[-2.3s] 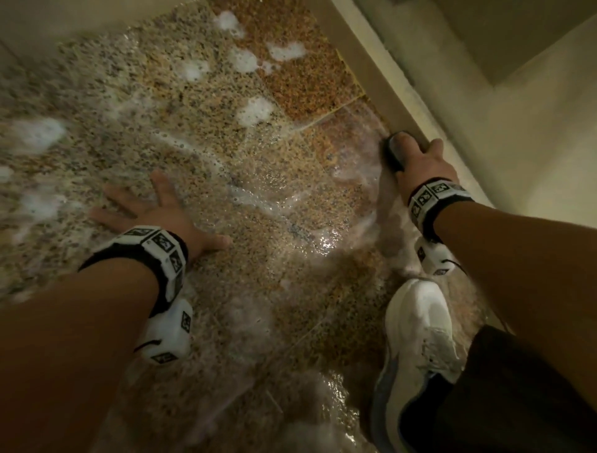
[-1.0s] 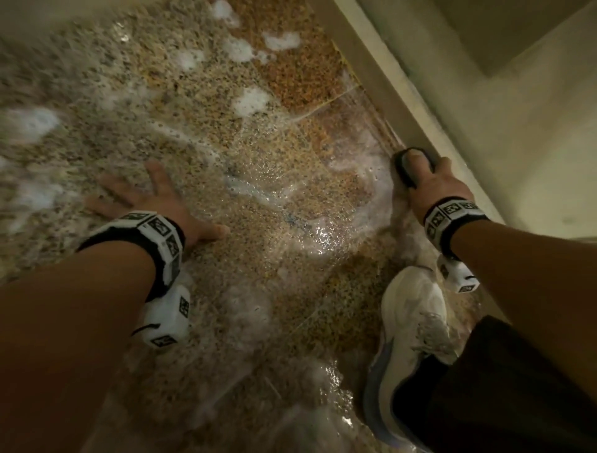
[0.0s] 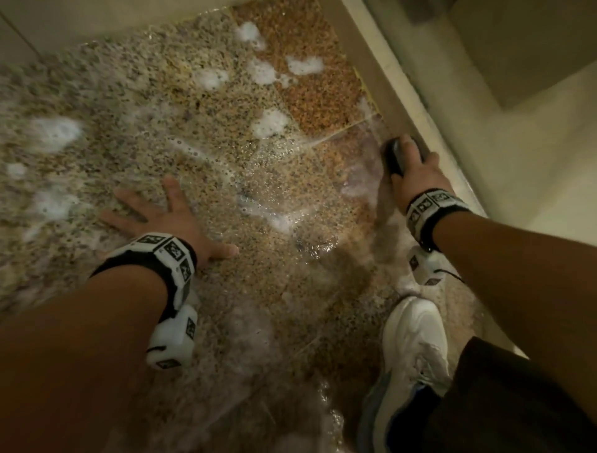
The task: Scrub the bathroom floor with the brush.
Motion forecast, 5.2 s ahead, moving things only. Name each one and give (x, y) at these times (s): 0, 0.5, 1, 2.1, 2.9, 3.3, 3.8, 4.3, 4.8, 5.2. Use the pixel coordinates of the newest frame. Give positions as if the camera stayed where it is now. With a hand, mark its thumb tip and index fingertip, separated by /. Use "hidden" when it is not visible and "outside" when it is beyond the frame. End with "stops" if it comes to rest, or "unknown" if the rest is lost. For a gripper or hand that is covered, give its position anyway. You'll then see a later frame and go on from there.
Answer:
dark handheld scrub brush: (399, 157) (302, 189) (330, 173) (306, 184) outside outside outside outside outside outside
left hand: (243, 246)/(166, 176) (242, 248)/(165, 176) (241, 247)/(166, 175) (206, 255)/(145, 181) (40, 399)/outside (42, 407)/outside outside outside outside outside
right hand: (398, 174)/(402, 138) (302, 203)/(309, 163) (325, 190)/(336, 154) (302, 202)/(314, 161) (1, 269)/outside outside outside outside outside outside

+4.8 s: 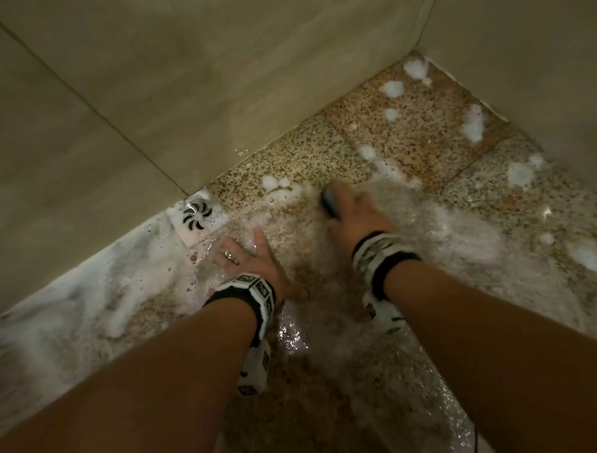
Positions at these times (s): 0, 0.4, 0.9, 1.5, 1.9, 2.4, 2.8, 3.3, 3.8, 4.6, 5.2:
dark handheld scrub brush: (334, 203) (388, 164) (241, 203) (225, 186) (228, 179) (188, 209) (189, 211) (194, 208) (255, 174) (464, 215) (572, 330)
left hand: (303, 291)/(253, 228) (307, 293)/(253, 229) (307, 286)/(252, 230) (297, 280)/(250, 234) (292, 263)/(236, 229) (264, 304)/(218, 254) (266, 319)/(218, 255) (265, 311)/(219, 252) (266, 293)/(228, 233) (310, 279)/(259, 221) (434, 324)/(415, 243)
right hand: (336, 217)/(331, 184) (384, 177)/(395, 145) (249, 216)/(229, 186) (236, 195)/(215, 168) (236, 194)/(215, 166) (203, 217)/(177, 198) (205, 220)/(181, 197) (210, 222)/(182, 195) (259, 188)/(251, 156) (456, 230)/(480, 192) (560, 344)/outside

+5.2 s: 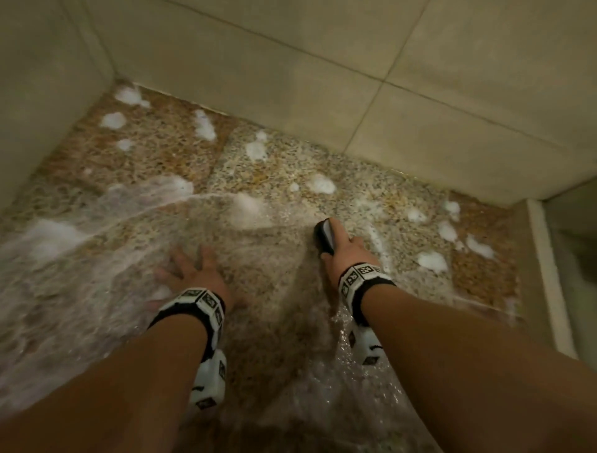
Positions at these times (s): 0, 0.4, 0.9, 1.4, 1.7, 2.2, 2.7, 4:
dark handheld scrub brush: (327, 238) (305, 235) (366, 232) (401, 252) (446, 232) (420, 241) (394, 234) (465, 279)
left hand: (250, 299)/(203, 244) (251, 300)/(200, 243) (266, 290)/(216, 234) (309, 301)/(280, 233) (338, 291)/(300, 231) (352, 289)/(321, 232) (330, 271)/(283, 224) (365, 291)/(341, 218)
right hand: (327, 252)/(330, 215) (304, 251)/(307, 212) (363, 247)/(375, 210) (397, 266)/(411, 232) (442, 245)/(444, 196) (415, 250)/(425, 217) (387, 244)/(396, 211) (452, 286)/(477, 258)

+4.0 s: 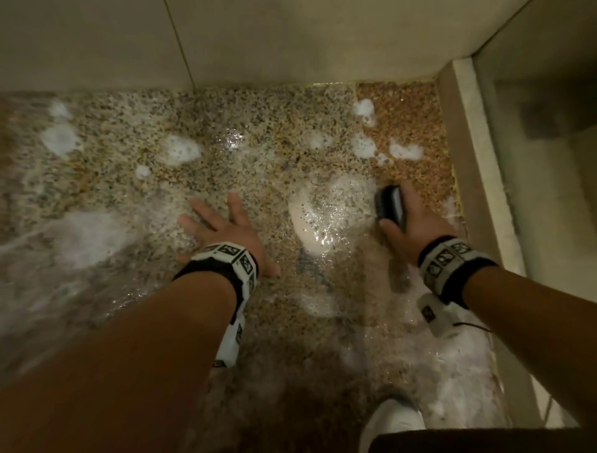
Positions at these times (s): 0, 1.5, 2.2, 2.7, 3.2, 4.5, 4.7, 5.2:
dark handheld scrub brush: (391, 207) (335, 227) (388, 236) (449, 224) (454, 218) (459, 221) (464, 244) (451, 192)
left hand: (283, 268)/(224, 190) (281, 268)/(223, 189) (283, 270)/(222, 191) (285, 271)/(224, 190) (306, 263)/(251, 186) stops
right hand: (379, 221)/(401, 176) (326, 246)/(333, 196) (379, 254)/(387, 205) (441, 239)/(466, 194) (448, 230)/(470, 187) (462, 227)/(460, 194) (463, 254)/(460, 220) (451, 196)/(460, 162)

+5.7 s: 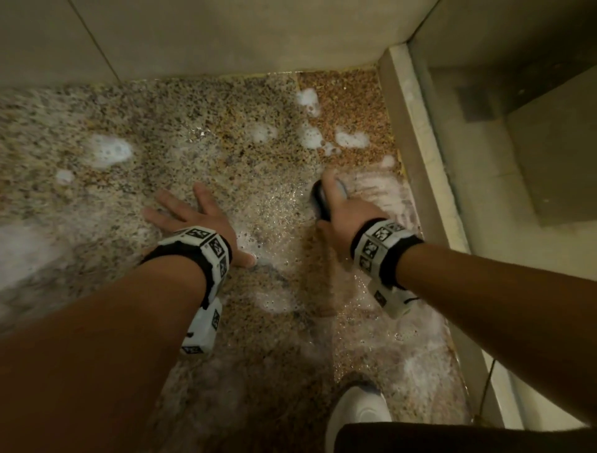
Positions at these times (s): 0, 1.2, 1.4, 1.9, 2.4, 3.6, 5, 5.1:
dark handheld scrub brush: (327, 200) (353, 191) (311, 175) (292, 215) (106, 261) (226, 192) outside outside
left hand: (261, 259)/(190, 183) (243, 251)/(162, 194) (247, 246)/(161, 193) (201, 254)/(141, 198) (114, 283)/(55, 241) (143, 282)/(54, 241) outside outside
right hand: (323, 218)/(324, 168) (344, 203)/(361, 153) (305, 188)/(314, 136) (288, 233)/(269, 189) (114, 282)/(77, 226) (216, 206)/(228, 152) outside outside

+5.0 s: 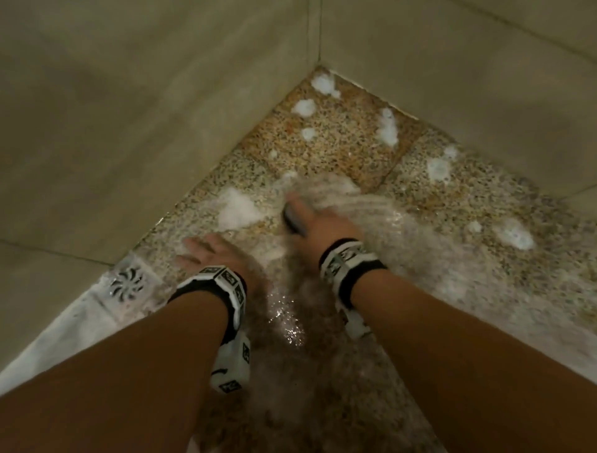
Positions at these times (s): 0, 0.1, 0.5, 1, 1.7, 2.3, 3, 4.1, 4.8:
dark handheld scrub brush: (297, 218) (268, 230) (246, 181) (207, 180) (186, 205) (284, 125) (251, 167) outside outside
left hand: (258, 275)/(205, 236) (255, 270)/(186, 236) (250, 263)/(177, 237) (250, 269)/(182, 236) (248, 264)/(183, 239) (262, 267)/(182, 238) (257, 263)/(180, 234) (458, 308)/(416, 229) (475, 312)/(424, 225)
right hand: (298, 231)/(288, 195) (273, 242)/(253, 208) (245, 191)/(235, 165) (207, 197)/(195, 170) (192, 213)/(183, 194) (280, 135)/(277, 111) (251, 179)/(244, 151) outside outside

